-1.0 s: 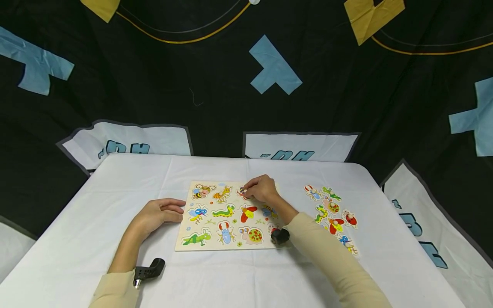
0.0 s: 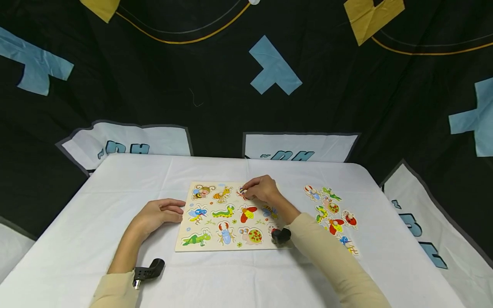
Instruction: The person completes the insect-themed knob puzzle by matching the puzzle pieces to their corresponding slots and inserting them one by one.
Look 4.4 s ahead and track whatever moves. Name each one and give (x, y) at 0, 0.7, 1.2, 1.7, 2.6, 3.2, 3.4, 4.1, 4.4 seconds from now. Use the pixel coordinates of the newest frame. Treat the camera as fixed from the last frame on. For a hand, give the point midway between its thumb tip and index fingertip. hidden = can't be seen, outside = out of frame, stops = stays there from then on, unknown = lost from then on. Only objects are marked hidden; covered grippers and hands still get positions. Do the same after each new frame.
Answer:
right hand: (239, 191) (256, 183) (268, 187) (278, 201) (294, 223) (296, 228) stops

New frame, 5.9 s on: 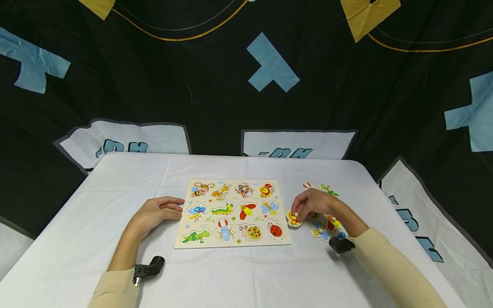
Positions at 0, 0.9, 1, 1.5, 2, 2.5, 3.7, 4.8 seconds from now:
yellow and red butterfly puzzle piece: (294, 218) (282, 201) (281, 200) (270, 192) (267, 191) stops
right hand: (289, 216) (277, 198) (276, 197) (268, 190) (262, 188) stops

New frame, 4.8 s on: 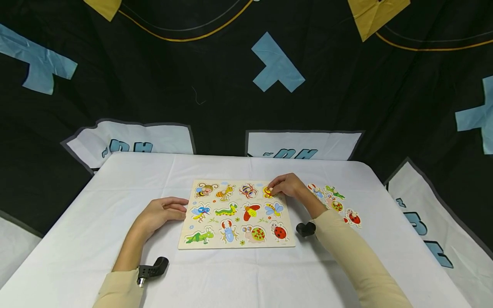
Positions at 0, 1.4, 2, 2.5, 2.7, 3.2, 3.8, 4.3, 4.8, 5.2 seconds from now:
right hand: (264, 189) (281, 189) (295, 190) (304, 193) (308, 195) (317, 204) (329, 219) (336, 230) (340, 239) (342, 242)

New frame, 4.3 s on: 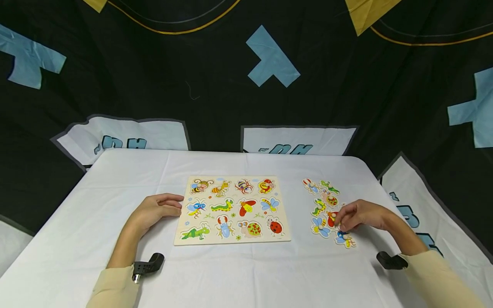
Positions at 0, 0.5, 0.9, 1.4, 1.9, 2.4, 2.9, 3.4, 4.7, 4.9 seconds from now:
blue fly puzzle piece: (345, 240) (345, 239) (345, 239) (345, 239) (344, 238) (346, 237) (336, 226) (319, 215) (273, 206) (268, 204)
right hand: (331, 225) (334, 234) (337, 236) (337, 237) (336, 236) (337, 234) (328, 224) (311, 213) (267, 203) (262, 202)

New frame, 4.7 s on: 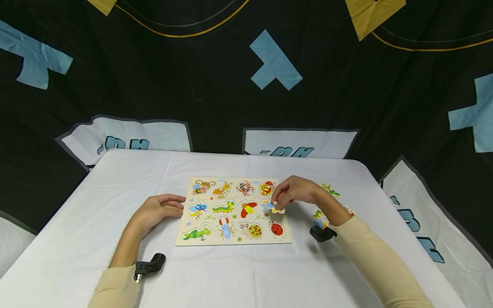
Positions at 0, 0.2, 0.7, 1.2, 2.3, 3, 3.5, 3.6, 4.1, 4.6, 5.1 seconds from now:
blue fly puzzle piece: (274, 208) (270, 206) (258, 206) (243, 206) (209, 209) (198, 211) stops
right hand: (268, 204) (264, 203) (252, 203) (236, 203) (204, 204) (193, 207) stops

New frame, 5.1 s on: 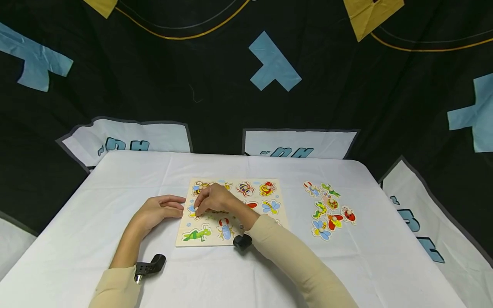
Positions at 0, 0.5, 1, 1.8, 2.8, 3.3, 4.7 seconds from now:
right hand: (191, 210) (194, 205) (213, 198) (249, 190) (288, 192) (301, 199) (310, 210)

